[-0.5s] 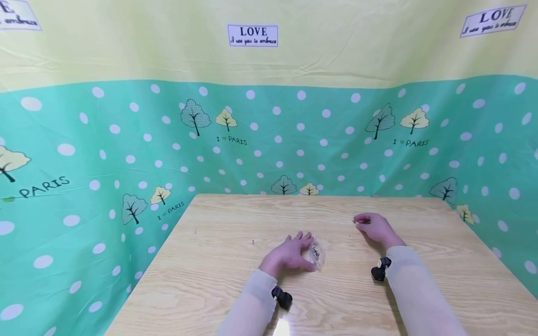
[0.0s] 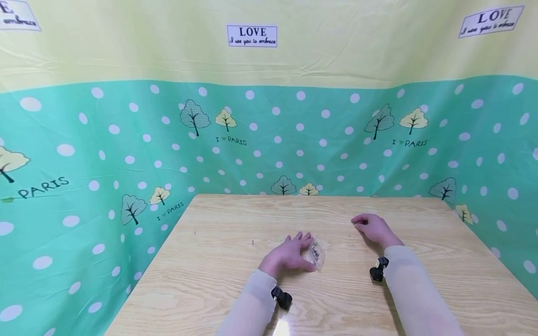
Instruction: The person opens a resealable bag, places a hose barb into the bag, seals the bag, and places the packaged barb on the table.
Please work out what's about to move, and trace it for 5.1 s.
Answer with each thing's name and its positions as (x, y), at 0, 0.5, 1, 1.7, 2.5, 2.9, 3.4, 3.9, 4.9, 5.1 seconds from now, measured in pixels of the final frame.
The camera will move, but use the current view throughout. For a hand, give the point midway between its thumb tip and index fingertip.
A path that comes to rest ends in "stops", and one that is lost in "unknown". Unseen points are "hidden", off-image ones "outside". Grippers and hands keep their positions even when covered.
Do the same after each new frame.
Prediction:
small metal hose barb: (353, 222) (353, 223) (353, 224) (355, 224) (354, 232) (355, 233) (348, 233) (333, 240) (317, 241) (317, 241)
right hand: (354, 225) (355, 227) (355, 227) (357, 227) (355, 234) (356, 234) (349, 235) (332, 243) (316, 243) (317, 243)

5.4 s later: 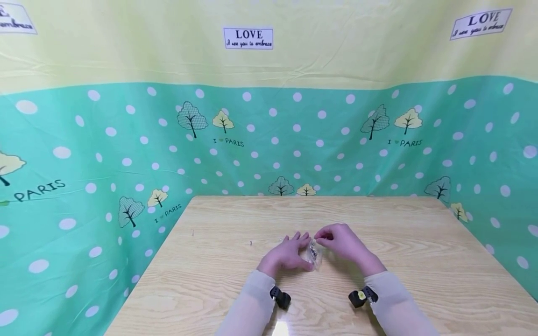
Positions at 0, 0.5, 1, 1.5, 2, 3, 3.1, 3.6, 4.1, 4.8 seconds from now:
clear resealable plastic bag: (314, 255) (314, 256) (312, 254) (312, 253) (312, 253) (312, 258) (311, 260) (310, 264) (312, 268) (312, 268)
left hand: (310, 255) (311, 255) (311, 255) (310, 255) (311, 255) (307, 253) (306, 252) (304, 240) (302, 246) (300, 248)
right hand: (314, 243) (313, 247) (314, 262) (314, 269) (314, 267) (326, 258) (326, 256) stops

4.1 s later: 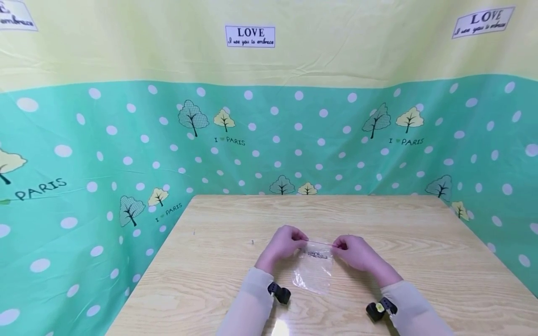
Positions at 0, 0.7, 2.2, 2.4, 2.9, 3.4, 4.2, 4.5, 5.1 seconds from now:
clear resealable plastic bag: (314, 267) (314, 267) (314, 271) (314, 272) (315, 273) (317, 273) (319, 265) (319, 253) (323, 246)
left hand: (304, 245) (302, 247) (306, 251) (305, 252) (308, 251) (310, 252) (312, 243) (313, 234) (319, 227)
right hand: (331, 253) (330, 252) (327, 256) (324, 255) (324, 255) (323, 254) (328, 244) (329, 235) (328, 229)

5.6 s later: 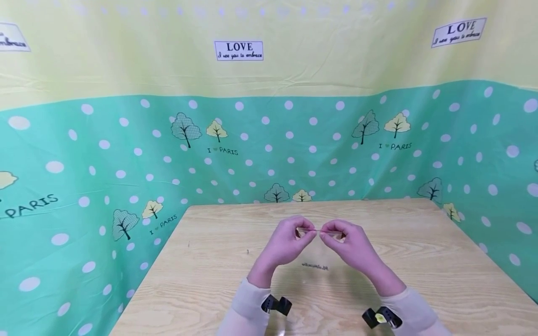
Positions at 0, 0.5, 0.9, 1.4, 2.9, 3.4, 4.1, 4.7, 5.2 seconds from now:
left hand: (314, 235) (312, 235) (314, 234) (301, 228) (305, 228) (308, 233) (307, 241) (300, 235) (299, 244)
right hand: (319, 236) (319, 235) (321, 235) (325, 235) (328, 232) (335, 233) (327, 244) (330, 237) (323, 251)

